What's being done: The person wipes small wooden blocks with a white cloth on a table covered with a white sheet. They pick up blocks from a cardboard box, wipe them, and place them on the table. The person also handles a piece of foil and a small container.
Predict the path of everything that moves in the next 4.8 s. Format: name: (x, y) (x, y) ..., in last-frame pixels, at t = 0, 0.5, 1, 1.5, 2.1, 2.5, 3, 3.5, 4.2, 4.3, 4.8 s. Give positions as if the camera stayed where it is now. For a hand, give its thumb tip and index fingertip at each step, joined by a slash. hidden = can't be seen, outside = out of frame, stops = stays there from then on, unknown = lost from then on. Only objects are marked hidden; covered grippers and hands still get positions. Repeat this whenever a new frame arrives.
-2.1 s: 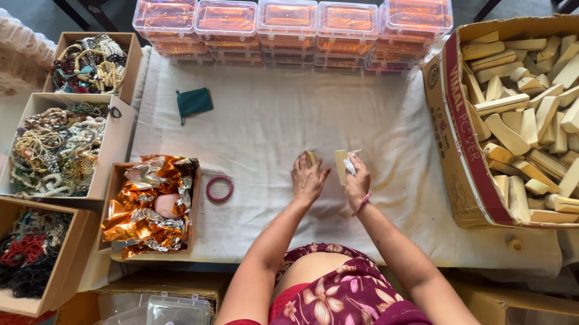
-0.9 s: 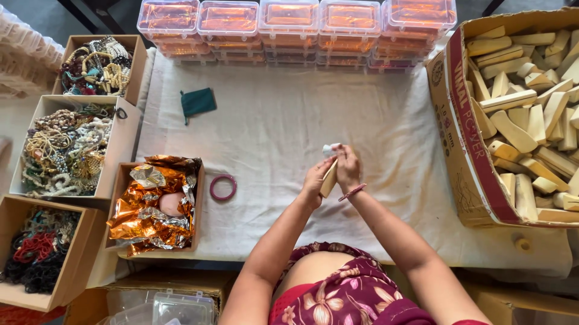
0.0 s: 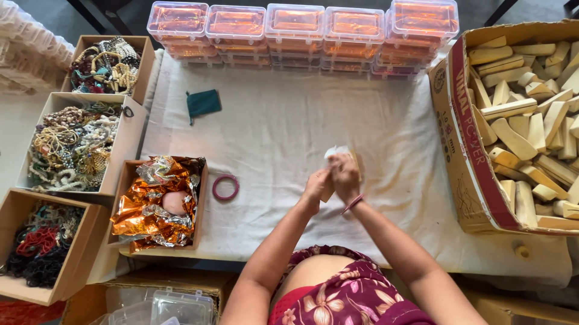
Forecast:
white cloth: (336, 153) (321, 189) (324, 166) (328, 158) (339, 142) (326, 152) (323, 198) (325, 161) (336, 147) (327, 155) (332, 162)
small wooden block: (327, 190) (302, 166) (332, 174) (331, 179) (330, 185) (328, 179) (325, 171) (328, 181) (332, 194) (331, 189) (324, 163)
left hand: (330, 169)/(338, 170) (297, 158)/(294, 152) (334, 173)/(329, 166) (305, 157)/(322, 153) (330, 164)/(339, 173) (326, 168)/(333, 170) (318, 162)/(322, 154) (317, 166)/(330, 158) (337, 172)/(344, 168) (317, 165)/(330, 161) (320, 163)/(324, 157)
right hand: (335, 160)/(331, 156) (315, 190)/(314, 181) (342, 160)/(333, 158) (315, 181)/(315, 162) (335, 149)/(328, 142) (320, 168)/(317, 162) (327, 177)/(329, 166) (313, 185)/(316, 161) (341, 161)/(338, 151) (326, 177)/(321, 162) (329, 174)/(327, 165)

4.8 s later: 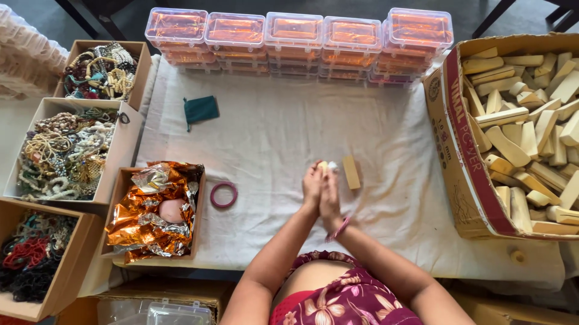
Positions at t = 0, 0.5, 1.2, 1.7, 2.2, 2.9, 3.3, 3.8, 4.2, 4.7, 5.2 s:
white cloth: (332, 166) (331, 163) (322, 195) (332, 167) (327, 191) (350, 169) (341, 143) (326, 150) (320, 179) (325, 172) (323, 154)
small wooden block: (323, 167) (317, 169) (308, 172) (336, 179) (313, 173) hidden hidden hidden (305, 186) (316, 185) hidden
small wooden block: (351, 172) (351, 172) (351, 172) (351, 172) (351, 172) (345, 166) (335, 171) (323, 178) (313, 183) hidden hidden
left hand: (320, 166)/(324, 161) (321, 164)/(322, 156) (308, 163)/(300, 154) (336, 173)/(339, 166) (314, 161)/(314, 159) (329, 177)/(325, 168) (331, 170)/(337, 164) (327, 172)/(334, 173) (305, 175)/(298, 172) (313, 171)/(318, 168) (312, 163)/(325, 158)
right hand: (328, 177)/(327, 169) (326, 179)/(327, 162) (317, 191)/(312, 184) (339, 156)/(329, 163) (322, 181)/(315, 178) (342, 174)/(348, 162) (335, 159)/(338, 144) (329, 159)/(326, 153) (313, 193)/(319, 173) (323, 186)/(321, 171) (316, 183)/(317, 161)

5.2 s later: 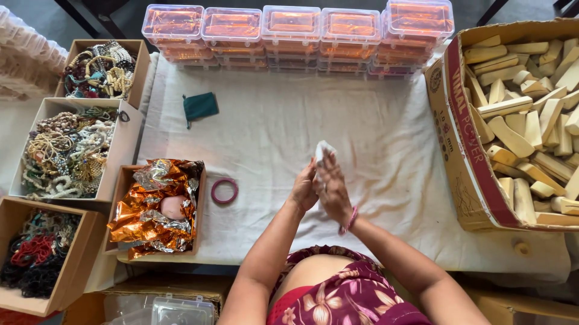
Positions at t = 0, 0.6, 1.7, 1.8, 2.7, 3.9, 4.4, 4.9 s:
white cloth: (323, 151) (325, 148) (323, 167) (334, 157) (334, 160) (325, 156) (332, 152) (320, 182)
small wooden block: hidden hidden hidden (320, 177) (317, 177) hidden (329, 193) (305, 164)
left hand: (313, 160)/(326, 154) (323, 166)/(329, 152) (314, 189)/(307, 160) (321, 188)/(304, 158) (319, 192)/(304, 158) (318, 162)/(332, 159) (326, 163)/(336, 158) (294, 157)/(298, 153)
right hand: (316, 180)/(318, 158) (317, 170)/(318, 153) (312, 188)/(320, 167) (322, 177)/(332, 156) (319, 178)/(326, 159) (320, 163)/(326, 142) (336, 155)/(338, 138) (317, 180)/(318, 170)

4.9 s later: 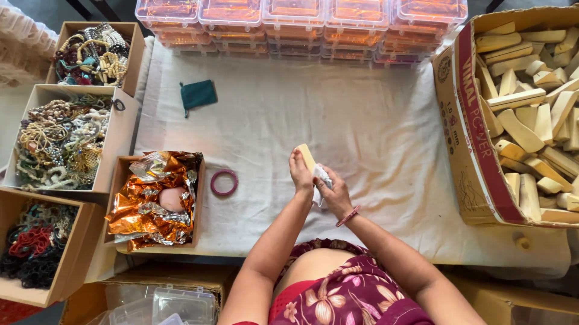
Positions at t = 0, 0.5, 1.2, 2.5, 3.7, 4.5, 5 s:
white cloth: (321, 178) (340, 159) (342, 154) (336, 164) (342, 160) (337, 158) (333, 157)
small wooden block: (306, 159) (312, 172) (335, 187) hidden hidden hidden (329, 183)
left hand: (295, 152)/(299, 148) (308, 159)/(311, 160) (338, 165)/(345, 162) (331, 160)/(342, 160) (308, 153)/(333, 151) (307, 154)/(327, 153) (310, 154)/(343, 163)
right hand: (318, 176)/(319, 166) (334, 169)/(339, 163) (351, 144)/(352, 134) (341, 149)/(352, 136) (324, 169)/(330, 148) (327, 159)/(334, 140) (328, 159)/(338, 141)

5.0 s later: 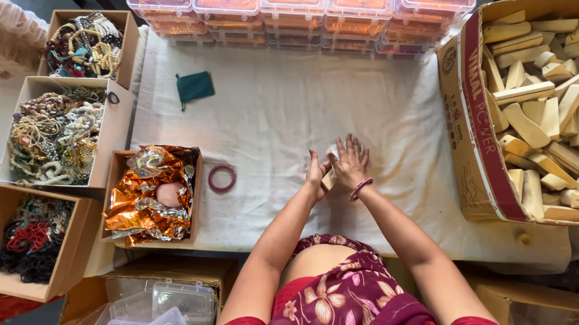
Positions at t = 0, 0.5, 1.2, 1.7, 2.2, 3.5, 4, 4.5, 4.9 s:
white cloth: (333, 152) (339, 154) (339, 155) (330, 152) (340, 157) (334, 147) (348, 159) (330, 153) (342, 146)
small wooden block: (329, 179) hidden hidden (325, 184) hidden hidden (314, 146) (287, 141) (287, 141)
small wooden block: (354, 179) (354, 179) (354, 179) (354, 179) (354, 179) (354, 179) (336, 163) (331, 167) (328, 170)
left hand: (310, 150)/(343, 158) (306, 152)/(329, 151) (307, 153)/(331, 153) (309, 152)/(338, 160) (309, 152)/(330, 155) (320, 148)/(339, 149) (325, 150)/(312, 138) (320, 152)/(332, 150) (328, 158)/(337, 161)
right hand: (328, 155)/(338, 136) (311, 182)/(315, 157) (310, 177)/(315, 155) (326, 156)/(335, 139) (310, 181)/(316, 157) (334, 160)/(341, 142) (343, 162)/(345, 151) (314, 179)/(320, 152) (340, 141)/(341, 133)

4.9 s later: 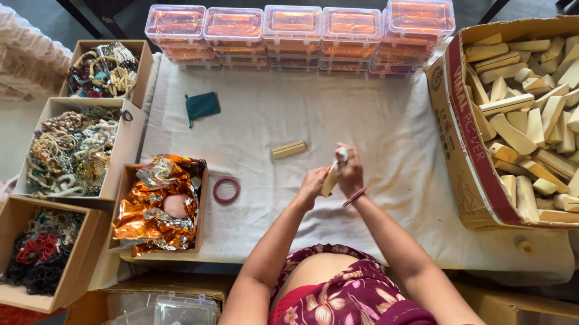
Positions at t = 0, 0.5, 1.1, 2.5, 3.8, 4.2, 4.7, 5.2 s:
white cloth: (341, 155) (345, 152) (337, 163) (333, 164) (348, 169) (309, 196) (341, 165) (339, 183)
small wooden block: (329, 181) (333, 176) (337, 175) hidden (348, 190) (304, 168) (335, 195) (336, 166)
left hand: (329, 168)/(337, 171) (325, 159)/(340, 163) (332, 167)/(333, 164) (320, 170)/(335, 163) (353, 185)/(353, 177) (304, 171)/(299, 161) (335, 182)/(337, 173) (333, 169)/(330, 156)
right hand: (338, 151)/(340, 144) (349, 152)/(349, 143) (345, 155)/(339, 154) (316, 190)/(321, 165) (356, 153)/(348, 152) (308, 189)/(304, 184) (348, 162)/(350, 152) (338, 185)/(341, 173)

